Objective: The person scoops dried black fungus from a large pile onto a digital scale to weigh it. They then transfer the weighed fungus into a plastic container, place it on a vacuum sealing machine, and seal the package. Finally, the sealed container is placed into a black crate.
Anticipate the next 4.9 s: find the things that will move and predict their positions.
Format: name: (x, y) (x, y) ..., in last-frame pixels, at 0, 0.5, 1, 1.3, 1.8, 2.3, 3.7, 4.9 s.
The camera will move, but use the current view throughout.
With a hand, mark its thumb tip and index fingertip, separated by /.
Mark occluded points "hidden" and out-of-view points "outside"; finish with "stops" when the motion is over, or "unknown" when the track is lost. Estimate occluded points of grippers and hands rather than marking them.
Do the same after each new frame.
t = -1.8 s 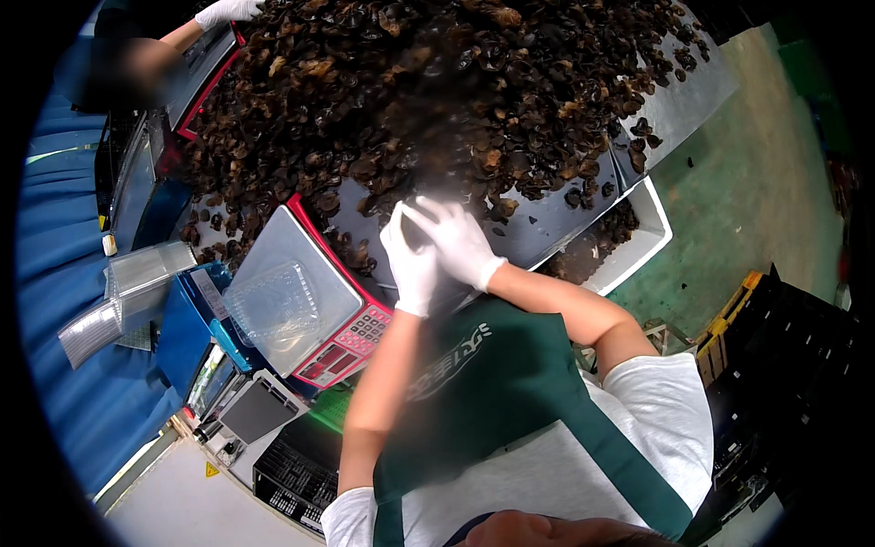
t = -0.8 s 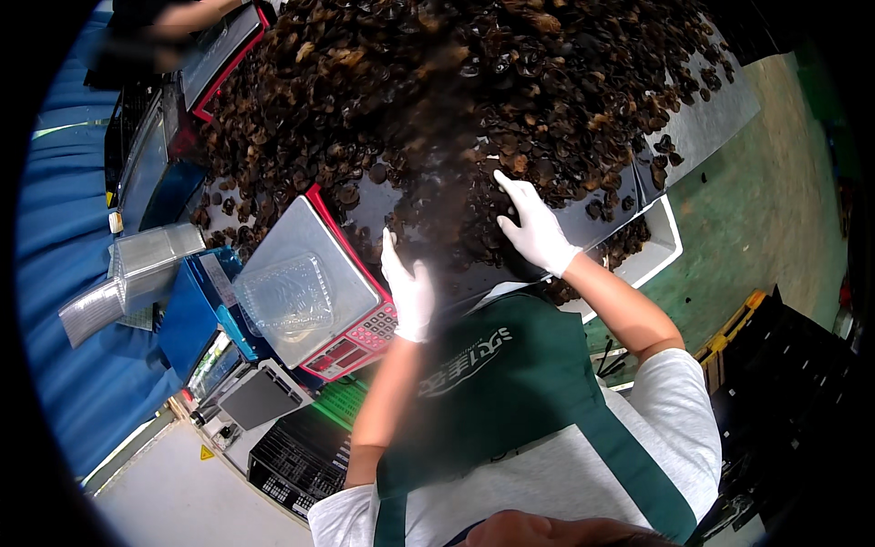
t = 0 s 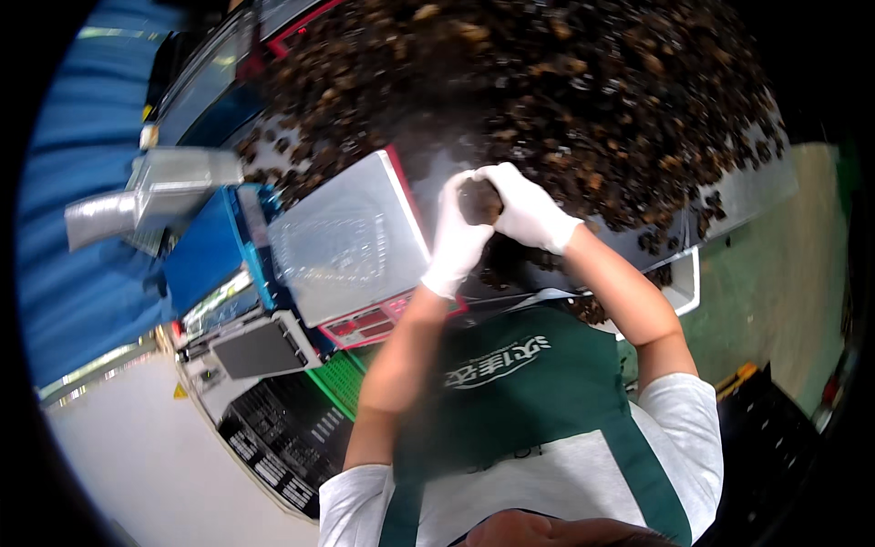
portion of black fungus: (479, 201) (325, 241) (316, 233) (339, 243) (339, 243) (339, 243) (338, 243) (348, 234)
left hand: (492, 221)/(473, 175) (328, 262)/(318, 214) (325, 237)/(307, 207) (316, 245)/(300, 224) (457, 267)/(449, 228) (481, 234)/(478, 200) (331, 260)/(309, 215) (333, 268)/(329, 259)
right hand: (486, 216)/(475, 179) (349, 257)/(328, 216) (329, 251)/(319, 217) (363, 255)/(353, 210) (552, 205)/(555, 199) (567, 181)/(576, 152) (348, 238)/(337, 218) (350, 237)/(334, 230)

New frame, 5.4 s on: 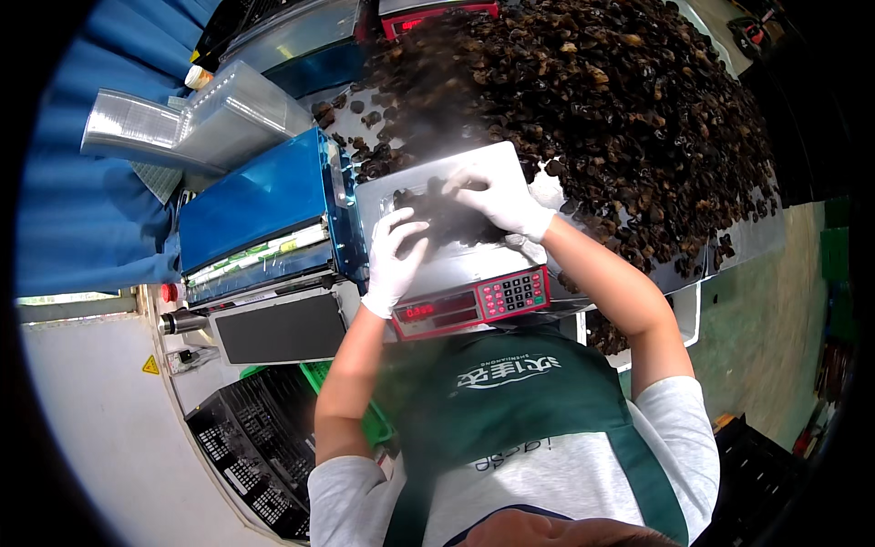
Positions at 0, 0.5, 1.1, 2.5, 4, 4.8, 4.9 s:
clear plastic tray: (440, 216) (440, 216) (440, 216) (457, 215) (232, 222) stops
portion of black fungus: (440, 216) (440, 216) (440, 216) (454, 215) (232, 222) stops
clear plastic wrap film: hidden hidden hidden hidden (233, 264) (184, 224) (214, 216)
left hand: (423, 244)/(423, 227) (395, 234)/(392, 207) (371, 242)/(364, 219) (394, 259)/(378, 232) (199, 280)/(207, 266) (148, 253)/(148, 231) (171, 224)/(173, 198)
right hand: (459, 198)/(455, 193) (663, 311)/(663, 306) (579, 278)/(579, 268) (538, 201)/(534, 188) (305, 233)/(294, 231) (261, 163)/(236, 156) (286, 151)/(257, 139)

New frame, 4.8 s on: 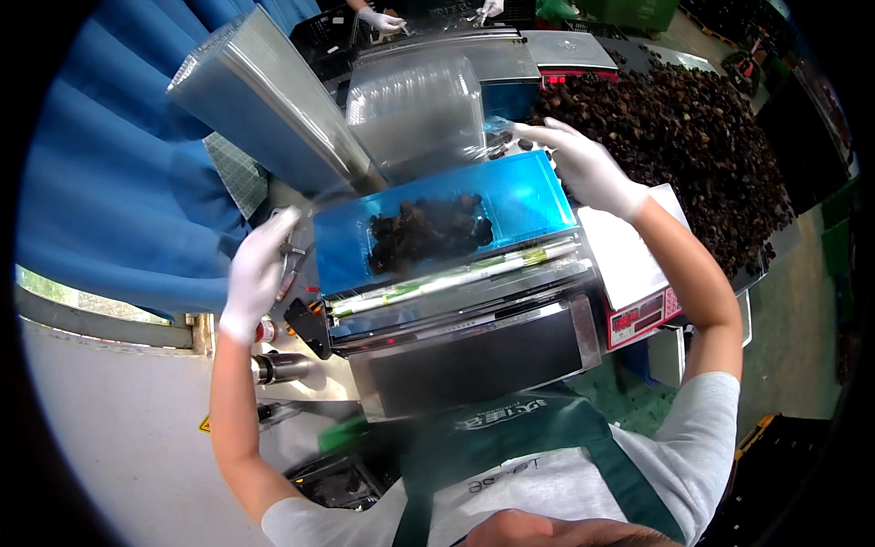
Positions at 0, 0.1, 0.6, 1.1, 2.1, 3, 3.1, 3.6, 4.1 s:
clear plastic tray: (429, 231) (429, 231) (450, 298) (493, 366) (561, 390) (338, 518) (350, 509) (390, 488) hidden
portion of black fungus: (429, 231) (429, 231) (450, 298) (493, 366) (561, 390) (338, 518) (350, 509) (390, 488) hidden
clear plastic wrap film: (427, 205) (423, 216) (450, 292) (494, 361) (561, 391) (337, 520) (349, 510) (390, 488) hidden
left hand: (274, 254)/(288, 219) (305, 225)/(325, 188) (359, 281)/(397, 288) (404, 399)/(420, 394) (528, 415)/(537, 392) (337, 521)/(327, 526) (353, 520)/(340, 525) (363, 489)/(342, 489) (394, 197)/(398, 177)
right hand: (550, 161)/(521, 145) (524, 162)/(494, 140) (521, 237)/(502, 279) (573, 354)/(558, 350) (573, 361)/(569, 367) (435, 460)/(392, 439) (435, 433)/(404, 411) (477, 391)/(451, 377) (566, 375)/(556, 357)

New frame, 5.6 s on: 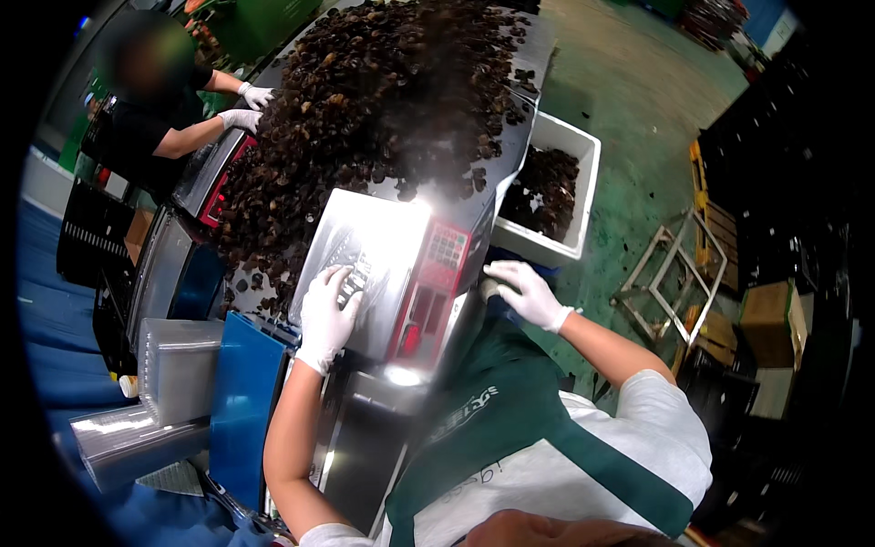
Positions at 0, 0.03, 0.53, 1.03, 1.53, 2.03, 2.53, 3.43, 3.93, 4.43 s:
left hand: (359, 296)/(349, 271) (357, 290)/(348, 264) (401, 195)/(383, 192) (403, 194)/(397, 191) (438, 212)/(433, 208) (436, 218)/(433, 216) (487, 171)/(485, 167) (409, 225)/(397, 234) (415, 231)/(400, 238) (437, 229)/(418, 237)
right hand: (501, 291)/(489, 271) (496, 276)/(484, 254) (441, 133)/(431, 119) (433, 169)/(422, 164) (417, 152)/(410, 154) (412, 136)/(410, 140) (494, 118)/(489, 122) (449, 165)/(438, 165) (419, 204)/(404, 197) (475, 183)/(458, 183)

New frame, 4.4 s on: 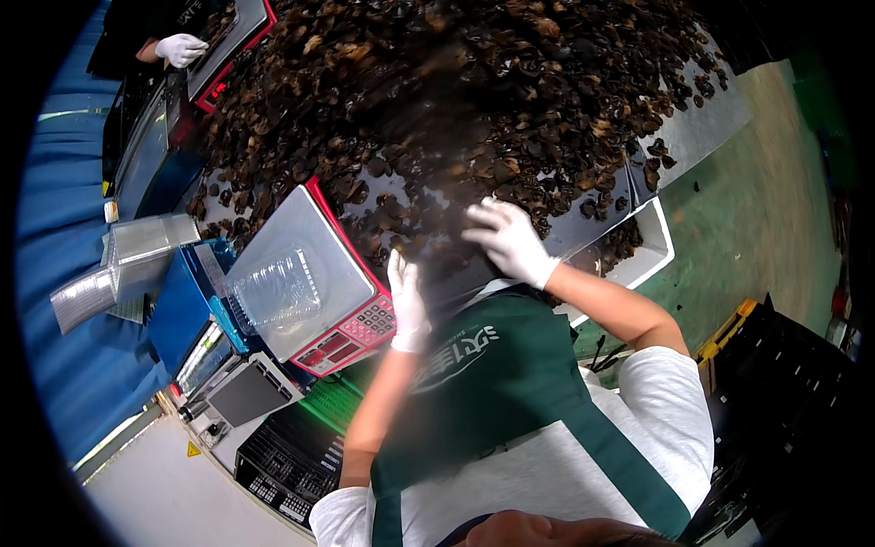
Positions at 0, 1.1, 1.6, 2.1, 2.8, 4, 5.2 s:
portion of black fungus: hidden hidden hidden (447, 218) (456, 187) (269, 285) (280, 292)
left hand: (410, 264)/(395, 247) (409, 221)/(404, 220) (486, 289)/(475, 247) (434, 263)/(397, 227) (450, 207)/(396, 151) (276, 304)/(252, 263) (261, 312)/(226, 303)
right hand: (488, 243)/(468, 233) (526, 195)/(518, 173) (544, 170)/(536, 145) (448, 163)/(449, 136) (487, 204)/(495, 141) (294, 301)/(263, 259) (457, 180)/(457, 167)

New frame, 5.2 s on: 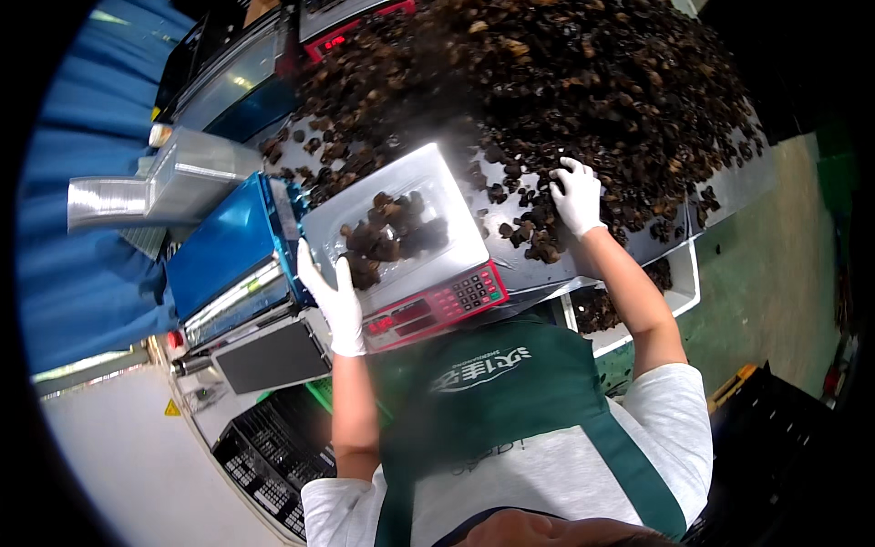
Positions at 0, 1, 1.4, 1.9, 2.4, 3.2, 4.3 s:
left hand: (342, 261)/(303, 242) (386, 261)/(349, 224) (365, 276)/(316, 243) (326, 306)/(302, 277) (337, 312)/(321, 277) (343, 302)/(328, 275) (344, 287)/(335, 267)
right hand: (552, 187)/(555, 175) (390, 251)/(375, 216) (436, 210)/(425, 172) (575, 214)/(572, 196) (544, 247)/(557, 223) (432, 206)/(427, 183) (452, 197)/(447, 176)

